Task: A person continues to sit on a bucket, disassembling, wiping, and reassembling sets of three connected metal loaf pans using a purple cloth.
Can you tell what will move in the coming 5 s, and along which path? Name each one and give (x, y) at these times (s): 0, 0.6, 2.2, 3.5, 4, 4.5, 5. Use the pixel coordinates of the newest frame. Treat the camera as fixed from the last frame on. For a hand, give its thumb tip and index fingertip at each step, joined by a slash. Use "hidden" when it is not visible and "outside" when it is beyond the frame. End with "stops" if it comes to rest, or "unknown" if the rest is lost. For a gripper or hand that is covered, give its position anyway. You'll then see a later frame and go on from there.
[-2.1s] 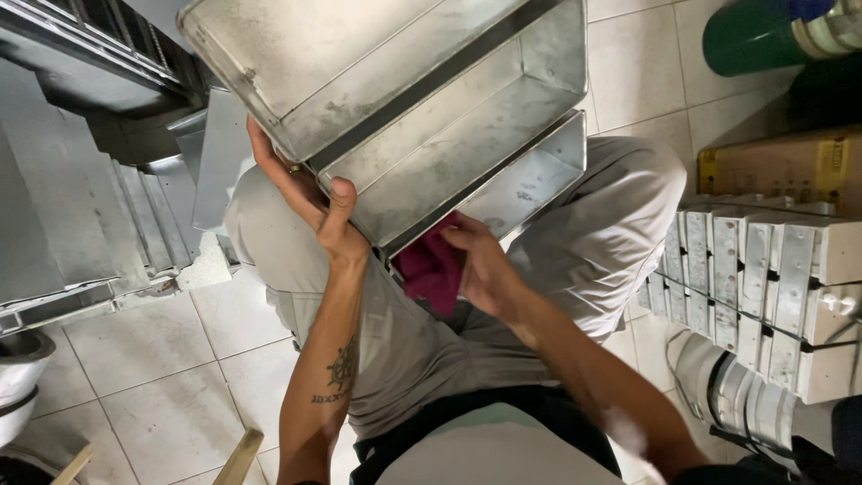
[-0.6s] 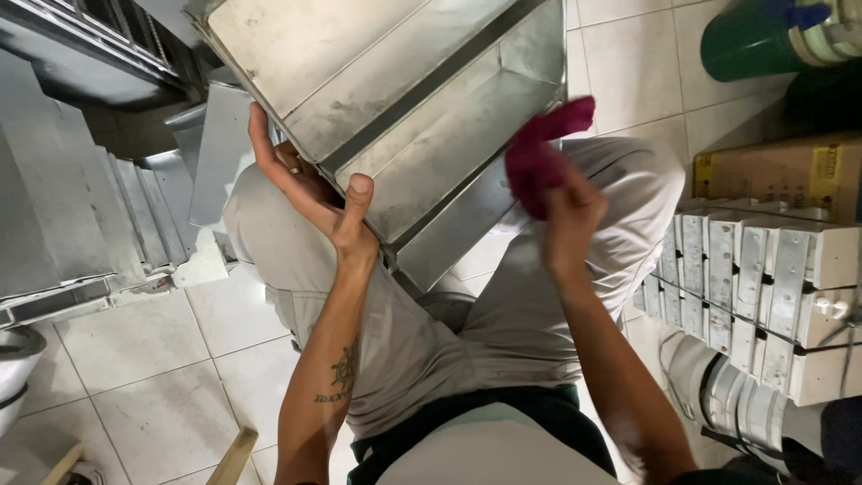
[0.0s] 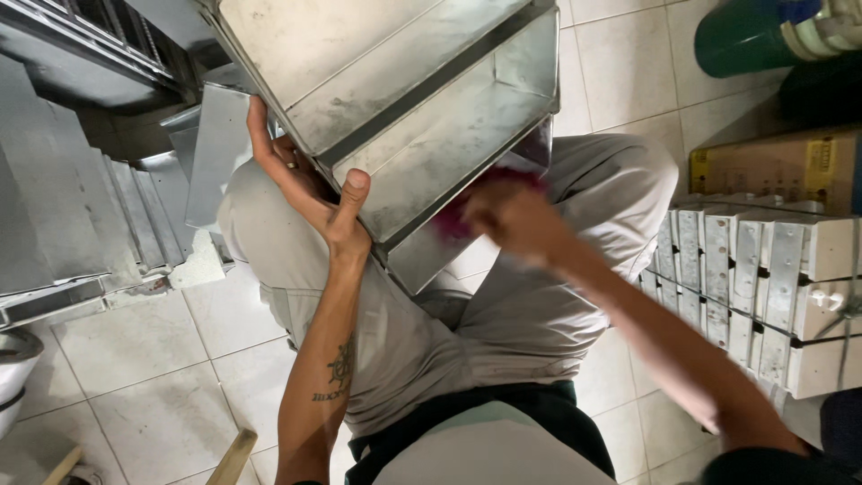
set of three connected metal loaf pans: (411, 121) (412, 121) (415, 123) (423, 101) (416, 108) (416, 111) (427, 107)
purple cloth: (482, 198) (528, 157) (505, 146) (431, 185) (467, 77) (486, 48) (500, 39)
left hand: (377, 176)/(237, 108) (375, 176)/(237, 108) (378, 189)/(254, 111) (402, 202)/(268, 107) (389, 207)/(286, 121) stops
right hand: (471, 233)/(468, 229) (545, 176)/(530, 169) (564, 206)/(578, 198) (443, 218)/(428, 214) (517, 157)/(514, 130) (463, 81)/(440, 63) (494, 75)/(473, 50)

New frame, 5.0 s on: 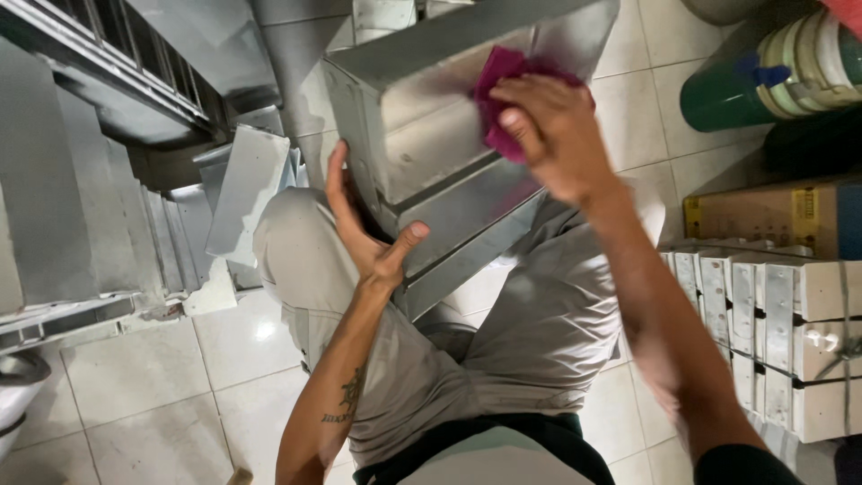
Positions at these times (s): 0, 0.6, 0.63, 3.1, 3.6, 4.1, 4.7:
set of three connected metal loaf pans: (451, 148) (533, 113) (537, 105) hidden hidden (468, 93) (472, 80)
purple cloth: (512, 97) (562, 131) (564, 134) (613, 102) (604, 102) (673, 85) (557, 129)
left hand: (421, 233)/(337, 158) (547, 170)/(495, 38) (564, 160)/(521, 20) unknown
right hand: (508, 125)/(489, 105) (579, 140)/(552, 92) (585, 135)/(559, 90) (569, 116)/(565, 97) (558, 136)/(565, 96) (607, 84)/(608, 91) (607, 142)/(610, 134)

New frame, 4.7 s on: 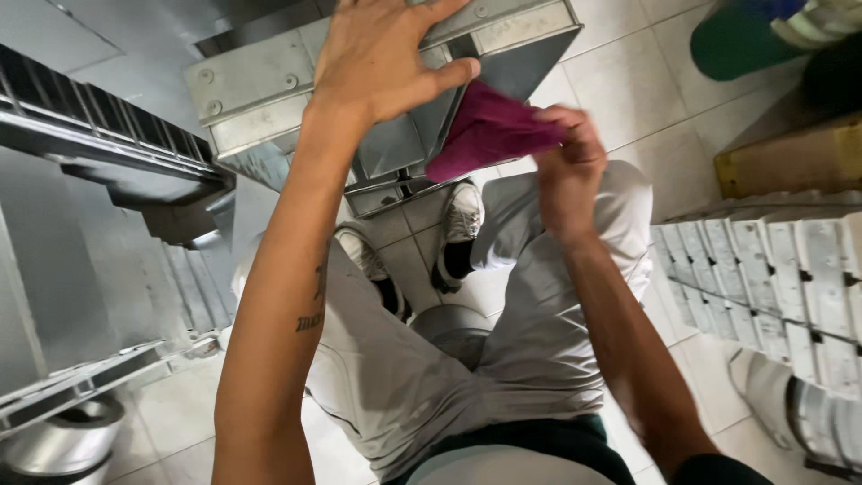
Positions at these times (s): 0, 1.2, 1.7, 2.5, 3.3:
set of three connected metal loaf pans: (391, 101) (407, 92) (404, 92) (398, 98) (402, 110)
purple cloth: (488, 131) (507, 67) (506, 71) (462, 123) (469, 109)
left hand: (477, 73)/(466, 7) (447, 32)/outside (449, 32)/outside (448, 37)/(453, 30) (448, 44)/(437, 47)
right hand: (544, 133)/(539, 127) (578, 3)/outside (554, 16)/(517, 6) (499, 102)/(451, 87) (450, 148)/(455, 136)

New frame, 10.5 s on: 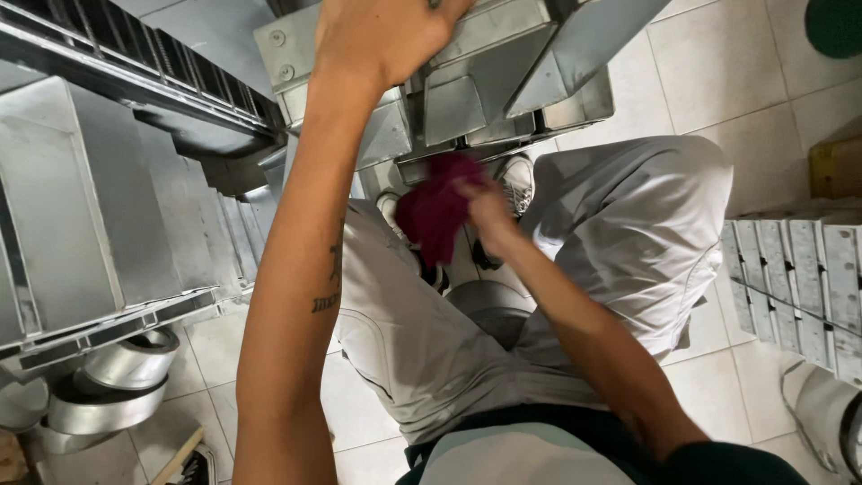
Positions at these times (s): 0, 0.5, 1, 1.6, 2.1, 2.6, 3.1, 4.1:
set of three connected metal loaf pans: (451, 67) (459, 66) (468, 64) (467, 58) (470, 55) (464, 53) stops
purple cloth: (438, 205) (452, 115) (453, 127) (429, 115) (426, 116) (505, 81) (468, 67) (469, 73)
right hand: (466, 217)/(455, 187) (449, 159)/(426, 119) (452, 165)/(437, 138) (433, 105)/(426, 119) (429, 136)/(415, 146) (573, 22)/(523, 26) (487, 31)/(472, 39) (455, 103)/(443, 98)

